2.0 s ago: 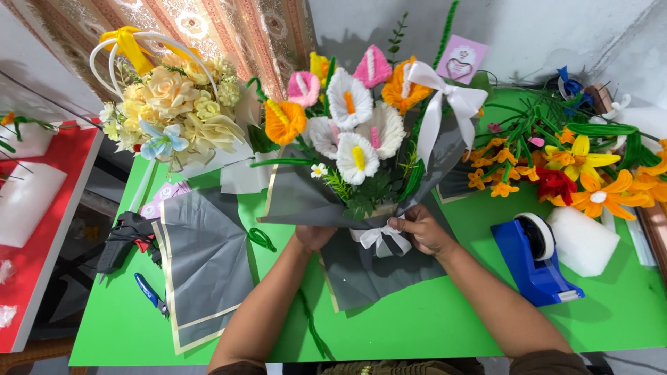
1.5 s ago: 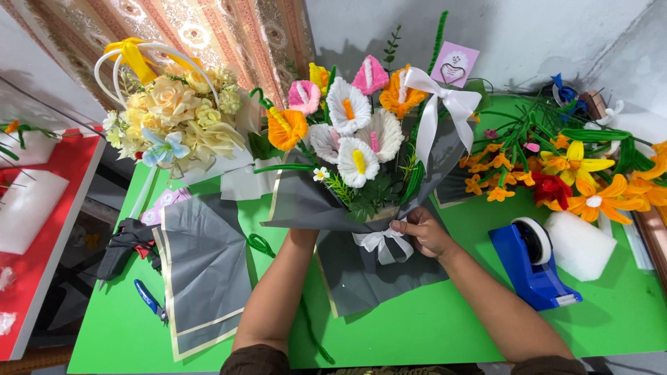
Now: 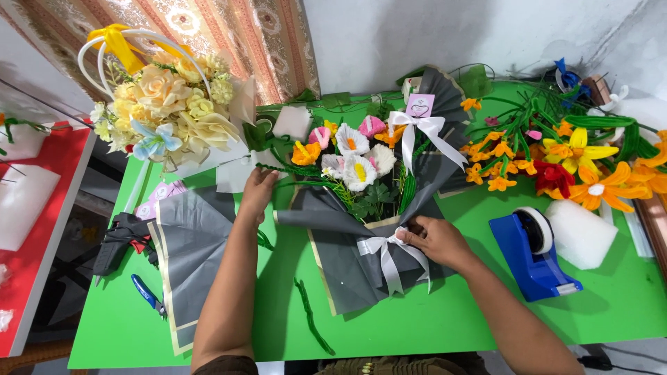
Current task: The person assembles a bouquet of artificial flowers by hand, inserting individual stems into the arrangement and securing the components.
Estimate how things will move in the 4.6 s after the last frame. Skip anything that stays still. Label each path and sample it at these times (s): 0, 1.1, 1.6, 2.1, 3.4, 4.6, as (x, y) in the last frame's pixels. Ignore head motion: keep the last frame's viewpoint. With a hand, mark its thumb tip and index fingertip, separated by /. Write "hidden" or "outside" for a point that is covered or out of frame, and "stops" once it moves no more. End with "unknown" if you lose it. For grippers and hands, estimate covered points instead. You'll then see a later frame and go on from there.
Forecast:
bunch of small orange, pink and maroon flowers: (502, 149) (502, 149) (502, 149) (510, 148) (512, 152) outside
left hand: (275, 170)/(261, 165) (339, 262)/(351, 262) (343, 257)/(350, 259) (338, 251)/(347, 252) (338, 249)/(346, 249) (333, 250)/(342, 250)
right hand: (398, 233)/(409, 232) (416, 228)/(410, 228) (468, 216)/(459, 207) (543, 136)/(527, 127) (553, 134)/(505, 121) outside

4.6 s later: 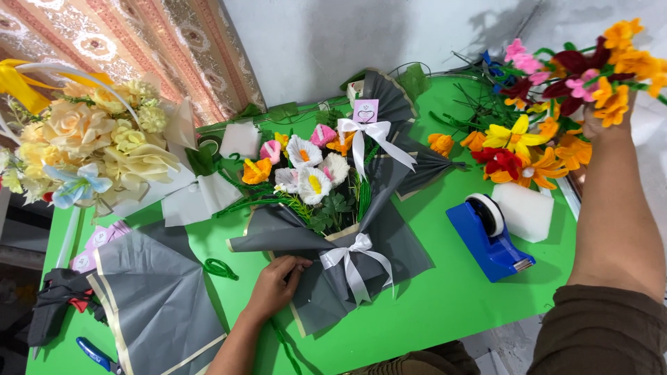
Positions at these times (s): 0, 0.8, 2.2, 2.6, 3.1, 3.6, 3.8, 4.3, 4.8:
bunch of small orange, pink and maroon flowers: (584, 75) (562, 101) (461, 131) (429, 134) (421, 129) stops
orange tulip with dark green leaves: (475, 141) (475, 141) (475, 141) (475, 141) (475, 141) (476, 136) (476, 134) (477, 128) (499, 95)
right hand: (598, 85)/(601, 65) (613, 88)/(600, 69) (478, 111)/(461, 95) (443, 120)/(427, 99) (493, 125)/(461, 121) (484, 139)/(487, 153) (485, 133)/(486, 149) (492, 130)/(469, 122) (493, 112)/(490, 99)

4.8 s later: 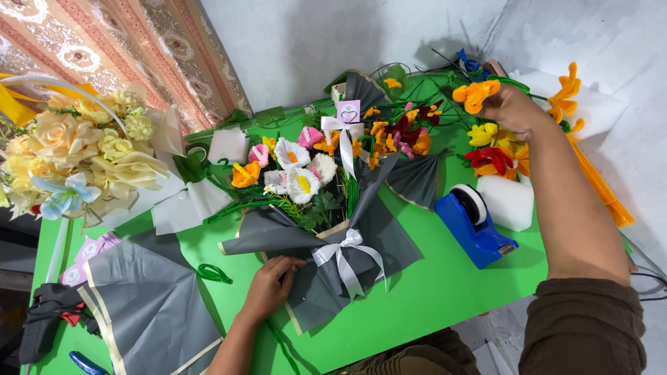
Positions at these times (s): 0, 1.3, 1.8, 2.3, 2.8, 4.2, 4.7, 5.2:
orange tulip with dark green leaves: (476, 96) (448, 127) (358, 171) (312, 177) (303, 178) (327, 161) (258, 202) (211, 260)
orange tulip with bright green leaves: (422, 144) hidden hidden (421, 144) (450, 121) (400, 155) (368, 188) (339, 203)
left hand: (293, 267)/(304, 265) (327, 241)/(338, 225) (333, 229)/(344, 223) (310, 228)/(323, 215) (309, 228)/(319, 214) (332, 219)/(348, 217) (271, 262)/(278, 250) (208, 319)/(201, 304)
right hand: (472, 112)/(467, 100) (431, 152)/(425, 148) (410, 167)/(403, 156) (441, 137)/(425, 131) (464, 119)/(454, 108) (389, 179)/(396, 170) (384, 202)/(390, 200) (354, 218)/(359, 216)

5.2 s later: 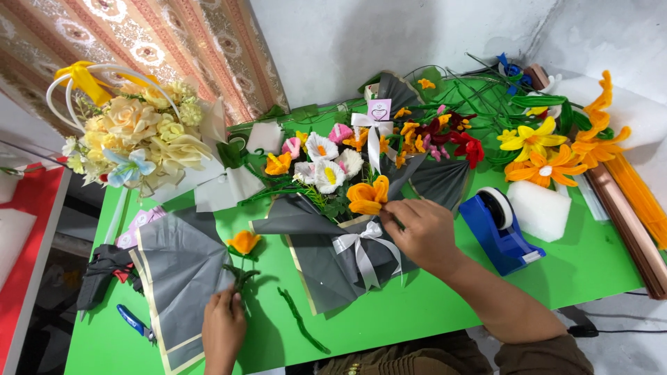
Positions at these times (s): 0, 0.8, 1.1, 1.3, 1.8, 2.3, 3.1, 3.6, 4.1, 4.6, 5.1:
orange tulip with bright green leaves: (368, 196) (354, 226) (341, 211) (341, 209) (341, 216) (345, 224) (344, 215) (345, 213) (356, 192) (370, 193) (371, 202)
left hand: (237, 298)/(232, 284) (348, 234)/(354, 218) (343, 217)/(336, 211) (348, 219)/(340, 215) (337, 214)/(338, 214) (333, 211)/(339, 216) (339, 212)/(341, 210) (340, 213)/(341, 214) (362, 204)/(351, 169) (361, 194)/(373, 177) (375, 210)/(373, 180)
right hand: (382, 213)/(387, 211) (367, 203)/(354, 199) (352, 207)/(341, 197) (347, 212)/(339, 203) (344, 214)/(340, 211) (349, 215)/(346, 214) (345, 211)/(345, 212) (340, 216)/(342, 219) (368, 185)/(373, 182) (389, 190)/(386, 191) (393, 184)/(395, 186)

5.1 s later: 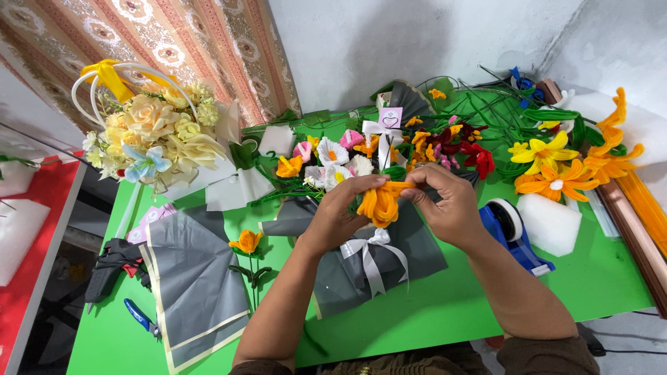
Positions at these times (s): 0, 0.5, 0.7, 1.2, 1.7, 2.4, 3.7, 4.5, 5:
orange tulip with bright green leaves: (380, 203) (385, 206) (386, 209) (386, 212) (380, 199) (375, 189) (371, 214) (360, 195) (366, 210)
left hand: (384, 211)/(383, 181) (382, 207)/(377, 187) (391, 206)/(391, 185) (386, 206)/(389, 193) (382, 200)/(379, 182) (381, 194)/(368, 177) (366, 217)/(366, 208) (350, 200)/(339, 190) (360, 212)/(368, 188)
right hand: (403, 187)/(405, 188) (401, 188)/(400, 189) (397, 190)/(396, 189) (392, 192)/(399, 205) (406, 165)/(391, 172) (398, 183)/(401, 173) (387, 197)/(388, 205) (379, 191)/(380, 182) (378, 196)/(377, 186)

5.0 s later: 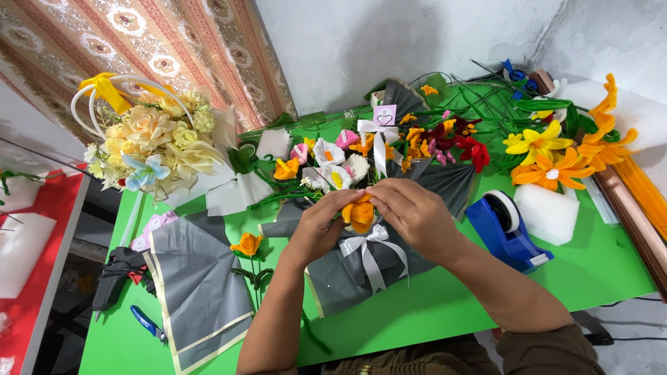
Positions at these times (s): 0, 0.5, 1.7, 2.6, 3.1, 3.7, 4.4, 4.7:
orange tulip with bright green leaves: (359, 213) (360, 215) (356, 210) (355, 208) (357, 211) (352, 220) (340, 197) (333, 182)
left hand: (354, 215)/(360, 191) (355, 218)/(359, 191) (345, 213)/(352, 186) (345, 210)/(350, 186) (345, 221)/(352, 187) (344, 217)/(356, 199) (334, 207)/(333, 170) (331, 194)/(325, 154)
right hand: (370, 199)/(368, 188) (369, 199)/(369, 188) (372, 193)/(369, 195) (373, 196)/(375, 199) (374, 195)/(378, 201) (369, 207)/(369, 211) (373, 185)/(363, 183) (361, 189)/(358, 157)

